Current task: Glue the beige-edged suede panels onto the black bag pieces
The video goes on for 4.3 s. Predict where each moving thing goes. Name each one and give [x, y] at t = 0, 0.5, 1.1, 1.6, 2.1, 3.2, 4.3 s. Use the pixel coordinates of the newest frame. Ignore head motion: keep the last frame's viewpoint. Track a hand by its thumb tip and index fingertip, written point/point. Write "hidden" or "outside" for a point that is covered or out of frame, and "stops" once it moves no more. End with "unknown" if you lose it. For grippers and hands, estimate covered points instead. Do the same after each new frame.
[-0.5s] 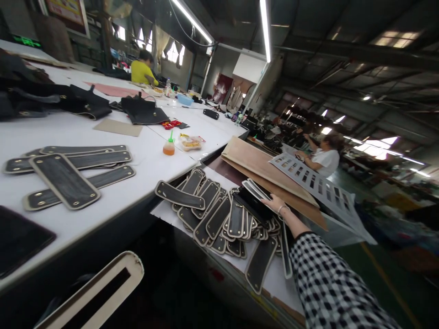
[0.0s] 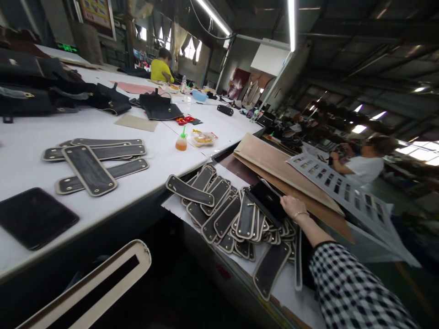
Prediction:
beige-edged suede panel with black lining: [268, 199] [241, 196] [201, 242] [193, 266] [189, 259] [186, 205] [35, 287]
beige-edged suede panel with black lining: [274, 194] [256, 191] [225, 235] [223, 248] [267, 210] hidden hidden
right hand: [279, 202]/[283, 202] [252, 212]/[253, 212] [216, 297]/[214, 270] [225, 233]/[226, 241] [260, 198]/[261, 202] [176, 258]/[194, 183] [79, 291]/outside

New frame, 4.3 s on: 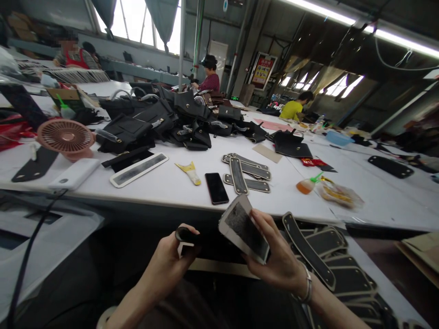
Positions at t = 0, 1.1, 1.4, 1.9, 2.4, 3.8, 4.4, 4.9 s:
black handbag with beige base rim: [216, 268] [212, 276] [210, 279] [204, 280] [203, 280] [214, 278] stops
beige-edged suede panel with black lining: [245, 230] [213, 259] [212, 257] [210, 256] [214, 251] [224, 256] stops
right hand: [252, 250]/[252, 212] [233, 278]/[203, 247] [228, 277]/[202, 252] [222, 273]/[205, 264] [197, 284]/[190, 258] [177, 300]/[181, 253] [177, 300]/[181, 253] [179, 293]/[183, 252]

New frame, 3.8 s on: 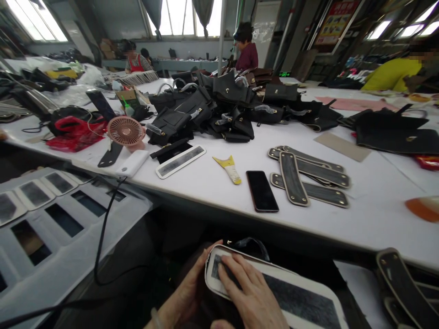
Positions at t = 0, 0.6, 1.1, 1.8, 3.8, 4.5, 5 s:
black handbag with beige base rim: [254, 297] [260, 301] [263, 298] [262, 295] [264, 277] [262, 284] [255, 279]
beige-edged suede panel with black lining: [274, 292] [276, 294] [277, 291] [263, 283] [267, 278] [267, 283] [259, 278]
left hand: [205, 249]/[221, 244] [208, 253]/[222, 246] [213, 254]/[218, 245] [222, 252]/[223, 223] outside/[333, 325] outside outside
right hand: [213, 325]/[217, 268] [212, 325]/[217, 267] [215, 318]/[220, 266] [356, 312]/[337, 307] unknown

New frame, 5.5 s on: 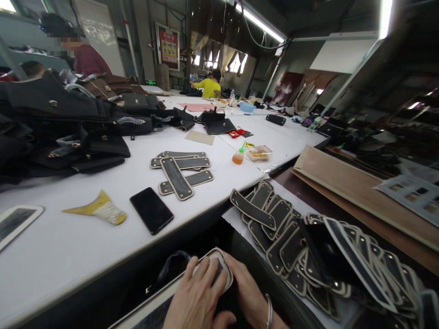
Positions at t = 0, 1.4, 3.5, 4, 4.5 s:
black handbag with beige base rim: [171, 303] [163, 316] [173, 313] [177, 327] [179, 327]
beige-edged suede panel with black lining: [171, 303] [163, 309] [173, 310] [174, 315] [176, 313]
left hand: [233, 318]/[228, 271] [211, 286]/[217, 263] [200, 281]/[212, 264] [201, 282]/[208, 270] [173, 303]/[174, 281]
right hand: [228, 257]/[217, 251] [217, 255]/[212, 243] unknown

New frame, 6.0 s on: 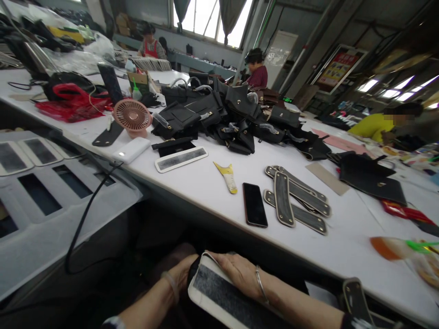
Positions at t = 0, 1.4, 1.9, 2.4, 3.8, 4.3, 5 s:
black handbag with beige base rim: [230, 302] [255, 306] [250, 310] [244, 313] [247, 303] [248, 305] [240, 328]
beige-edged suede panel with black lining: [230, 297] [257, 314] [251, 306] [245, 299] [250, 297] [251, 298] [242, 298]
right hand: [216, 256]/[202, 253] [265, 299]/[250, 287] unknown

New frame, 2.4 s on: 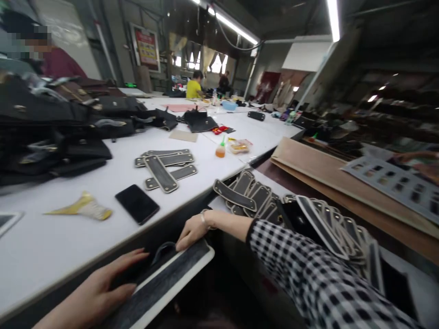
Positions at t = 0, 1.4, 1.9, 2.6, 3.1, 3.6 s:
black handbag with beige base rim: [168, 292] [160, 288] [162, 287] [168, 309] [164, 312] [161, 322]
beige-edged suede panel with black lining: [163, 283] [161, 280] [162, 279] [157, 290] stops
left hand: [135, 283]/[146, 259] [195, 261]/[196, 261] [195, 263]/[194, 261] [197, 265]/[191, 265] [181, 277]/[187, 273] outside

